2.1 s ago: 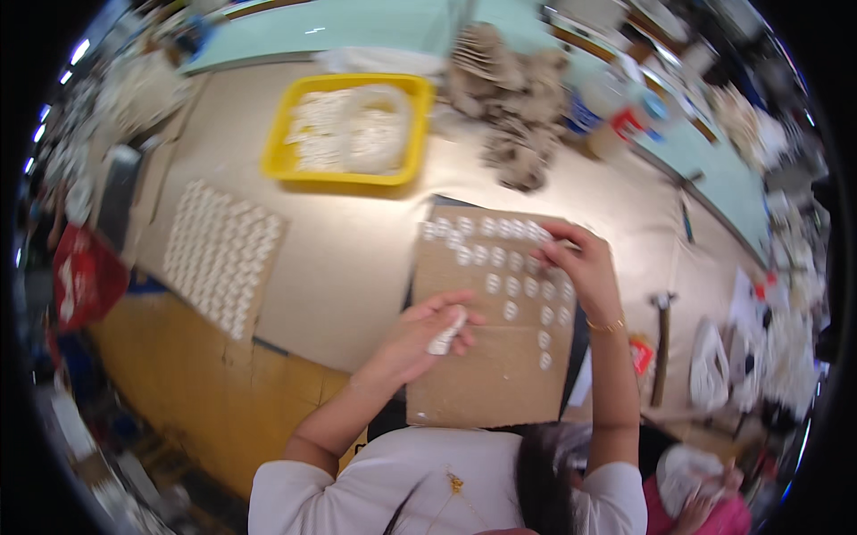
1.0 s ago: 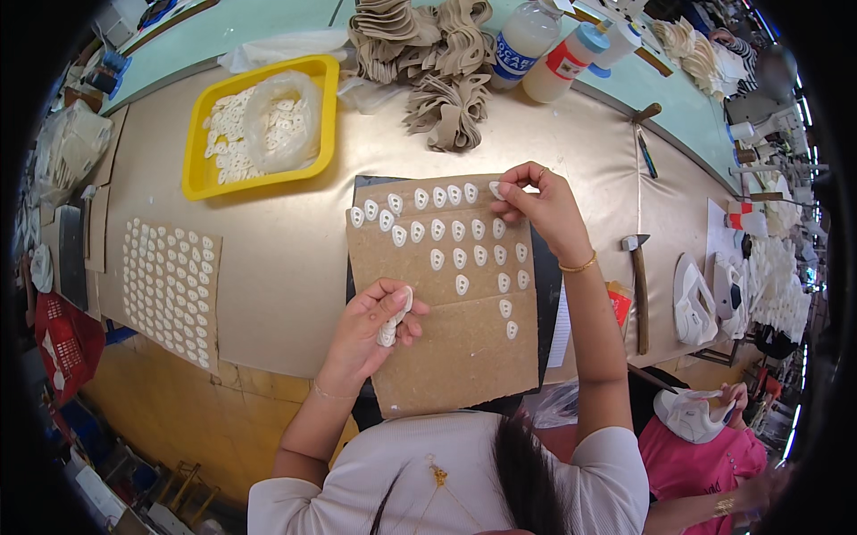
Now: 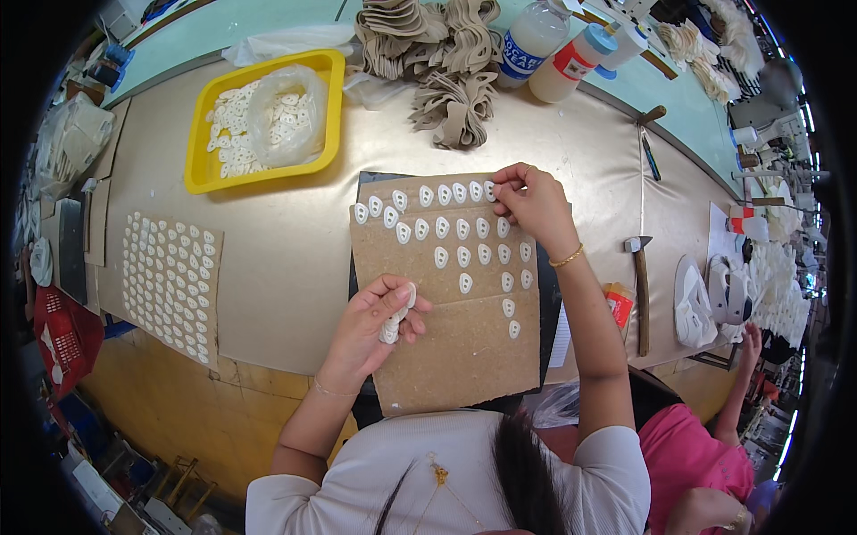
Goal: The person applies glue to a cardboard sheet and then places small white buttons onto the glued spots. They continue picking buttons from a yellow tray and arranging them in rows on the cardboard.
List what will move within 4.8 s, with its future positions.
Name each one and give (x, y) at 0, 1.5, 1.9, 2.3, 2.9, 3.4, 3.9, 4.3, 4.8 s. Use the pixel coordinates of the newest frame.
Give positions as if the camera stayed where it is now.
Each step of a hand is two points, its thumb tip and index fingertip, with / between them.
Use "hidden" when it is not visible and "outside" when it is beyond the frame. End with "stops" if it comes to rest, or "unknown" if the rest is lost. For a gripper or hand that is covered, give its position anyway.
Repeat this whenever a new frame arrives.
white button: hidden hidden hidden (429, 291) (527, 192) (517, 187) stops
white button: hidden hidden hidden hidden hidden hidden (428, 289) (448, 290) (520, 210)
left hand: (402, 288)/(411, 289) (411, 289)/(422, 282) (409, 285)/(416, 287) (415, 286)/(420, 297) (416, 286)/(432, 271) (416, 288)/(424, 283) (416, 288)/(429, 289) (406, 289)/(423, 290) (411, 290)/(421, 287)
right hand: (500, 188)/(498, 185) (510, 186)/(512, 181) (510, 189)/(512, 181) (444, 284)/(443, 266) (528, 193)/(530, 185) (521, 184)/(523, 180) (498, 206)/(508, 193) (460, 282)/(455, 272) (522, 206)/(517, 197)

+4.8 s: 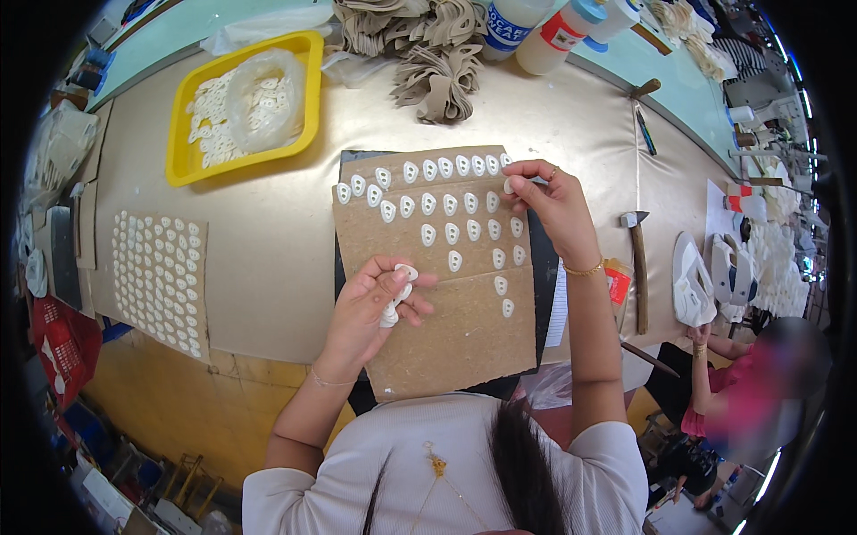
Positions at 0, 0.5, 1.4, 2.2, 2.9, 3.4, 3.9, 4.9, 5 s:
small bunch of white buttons: (395, 298) (392, 300) (388, 302) (396, 304) (396, 308) (395, 307) (401, 302) (407, 313) (405, 312)
white button: (510, 185) (479, 180) (466, 187) (459, 186) stops
white button: hidden hidden (403, 275) (414, 267) (509, 180) (478, 180) stops
white button: hidden hidden hidden hidden hidden hidden (407, 278) (509, 190) (506, 189)
left hand: (398, 270)/(409, 267) (396, 270)/(404, 266) (392, 269)/(402, 265) (403, 269)/(409, 258) (402, 271)/(412, 262) (402, 271)/(411, 262) (412, 277)/(415, 248) (418, 279)/(421, 248) (409, 277)/(426, 264)
right hand: (512, 180)/(507, 171) (480, 181)/(478, 168) (467, 184)/(471, 177) (429, 263)/(437, 250) (511, 182)/(514, 172) (488, 191)/(487, 185) (498, 201)/(487, 186) (510, 194)/(507, 186) (508, 186)/(506, 180)

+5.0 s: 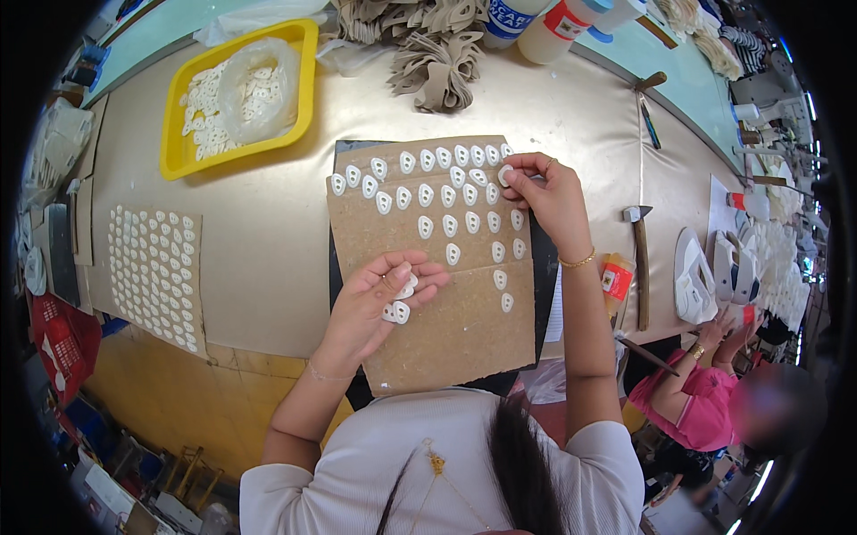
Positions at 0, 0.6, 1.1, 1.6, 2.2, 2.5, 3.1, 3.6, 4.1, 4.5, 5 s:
small bunch of white buttons: (400, 301) (400, 294) (397, 296) (400, 296) (405, 294) (403, 294) (403, 292) (402, 291) (405, 287) (398, 300) (339, 292)
white button: hidden hidden (412, 266) (428, 281) (521, 175) (527, 166) (527, 169) (523, 176) (514, 173) stops
white button: hidden hidden hidden hidden hidden hidden hidden hidden (409, 260) (424, 265) (390, 212)
left hand: (404, 265)/(422, 252) (405, 262)/(422, 246) (403, 260)/(414, 255) (416, 272)/(414, 272) (401, 261)/(426, 248) (407, 264)/(425, 241) (405, 265)/(415, 252) (405, 264)/(415, 251) (407, 261)/(420, 254) (408, 263)/(421, 263) (336, 262)/(339, 239)
right hand: (508, 172)/(506, 166) (515, 171)/(514, 162) (501, 170)/(506, 169) (435, 284)/(427, 257) (525, 173)/(522, 169) (531, 163)/(529, 155) (531, 170)/(526, 157) (525, 174)/(526, 164) (519, 167)/(530, 157) (433, 269)/(438, 253) (394, 216)/(396, 206)

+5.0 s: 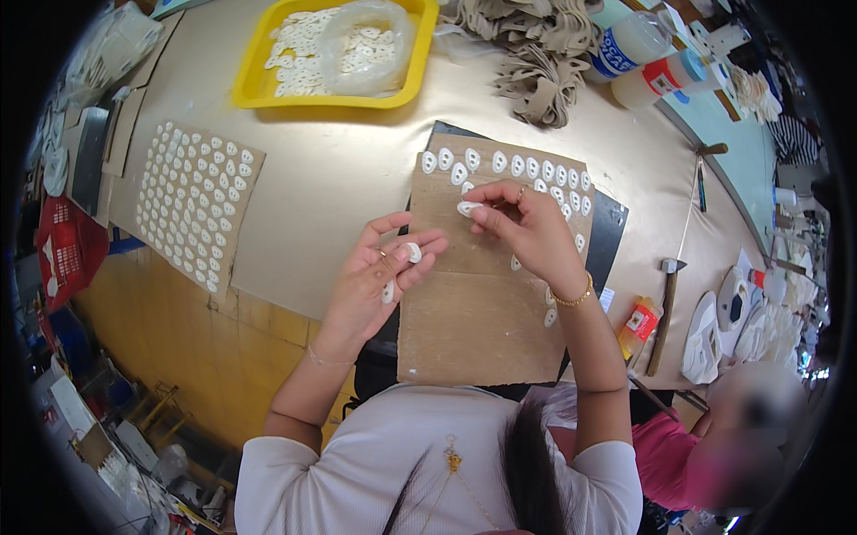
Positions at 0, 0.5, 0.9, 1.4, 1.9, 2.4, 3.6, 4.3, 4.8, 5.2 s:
small bunch of white buttons: (400, 273) (392, 261) (389, 261) (391, 261) (392, 277) (392, 292) (395, 285) hidden hidden hidden
white button: (470, 209) (452, 195) (435, 190) stops
white button: (412, 251) (405, 241) (401, 240) (405, 240) (456, 245) (464, 200) (451, 197) stops
white button: hidden hidden hidden hidden hidden hidden (479, 225) (432, 211) (428, 204) (426, 208)
white button: hidden hidden hidden hidden hidden hidden hidden (393, 251) (392, 244) (414, 244)
left hand: (408, 242)/(412, 221) (396, 240)/(406, 223) (392, 240)/(402, 226) (397, 238)/(406, 224) (426, 254)/(435, 246) (411, 246)/(415, 230) (390, 255)/(402, 233) (385, 248)/(366, 211) (384, 244)/(364, 202) (402, 245)/(371, 197)
right hand: (474, 214)/(476, 205) (454, 199)/(451, 190) (437, 184)/(438, 177) (439, 170)/(444, 161) (451, 250)/(449, 234) (470, 199)/(465, 187) (478, 223)/(495, 220) (438, 212)/(437, 207) (430, 207)/(434, 186) (422, 253)/(422, 231)

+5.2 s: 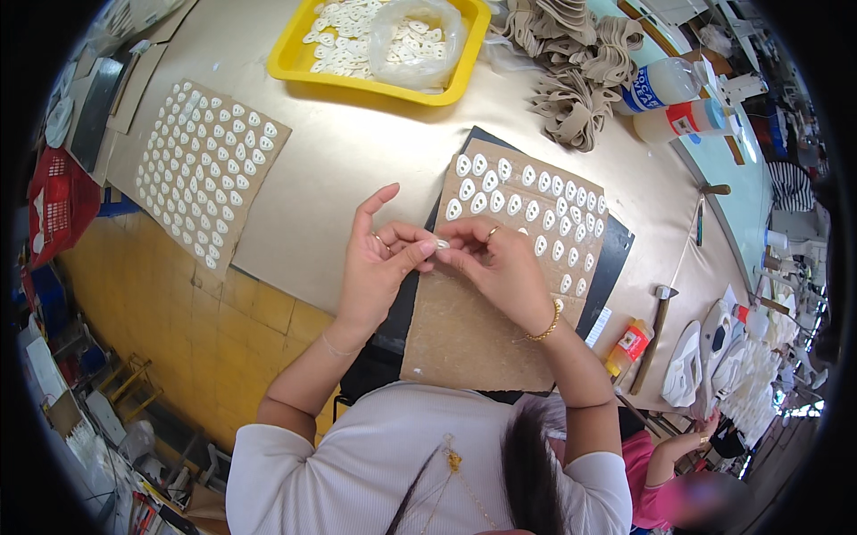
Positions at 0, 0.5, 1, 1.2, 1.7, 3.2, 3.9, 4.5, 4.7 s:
white button: (439, 243) (469, 228) (467, 223) (465, 222) (466, 320) stops
left hand: (427, 243)/(398, 191) (436, 247)/(441, 219) (437, 260)/(459, 231) (445, 250)/(460, 223) (454, 140)/(449, 128) (353, 16)/(353, 4) (365, 8)/(358, 8) outside outside
right hand: (446, 253)/(447, 231) (474, 228)/(474, 233) (474, 223)/(483, 230) (483, 222)/(495, 223) (606, 278)/(600, 275) (588, 284)/(587, 274) (577, 265)/(571, 253) (572, 269)/(567, 255) (566, 270)/(566, 261)

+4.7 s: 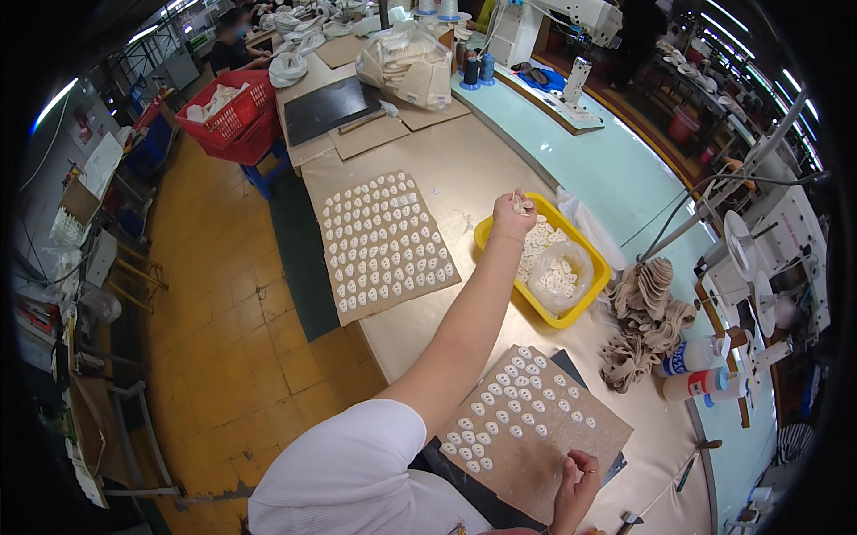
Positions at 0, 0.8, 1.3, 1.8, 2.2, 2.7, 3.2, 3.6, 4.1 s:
large handful of white buttons: (522, 206) (527, 224) (527, 420) (489, 423) (473, 407) (473, 401) (479, 406) (482, 418) (473, 406)
white button: hidden hidden hidden (545, 452) (554, 380) (545, 375) stops
white button: hidden hidden hidden hidden hidden hidden (504, 394) (529, 417) (564, 406)
left hand: (510, 193)/(515, 189) (525, 206)/(532, 204) (546, 389)/(567, 391) (510, 399)/(526, 406) (489, 385)/(508, 389) (491, 379)/(509, 384) (499, 385)/(504, 395) (504, 399)/(500, 411) (493, 386)/(506, 395)
right hand: (571, 458)/(573, 455) (552, 458)/(560, 453) (540, 442)/(560, 431) (544, 447)/(548, 445) (554, 385)/(555, 384) (549, 377)/(553, 379) (527, 397)/(535, 386) (533, 419)/(535, 420) (562, 410)/(566, 412)

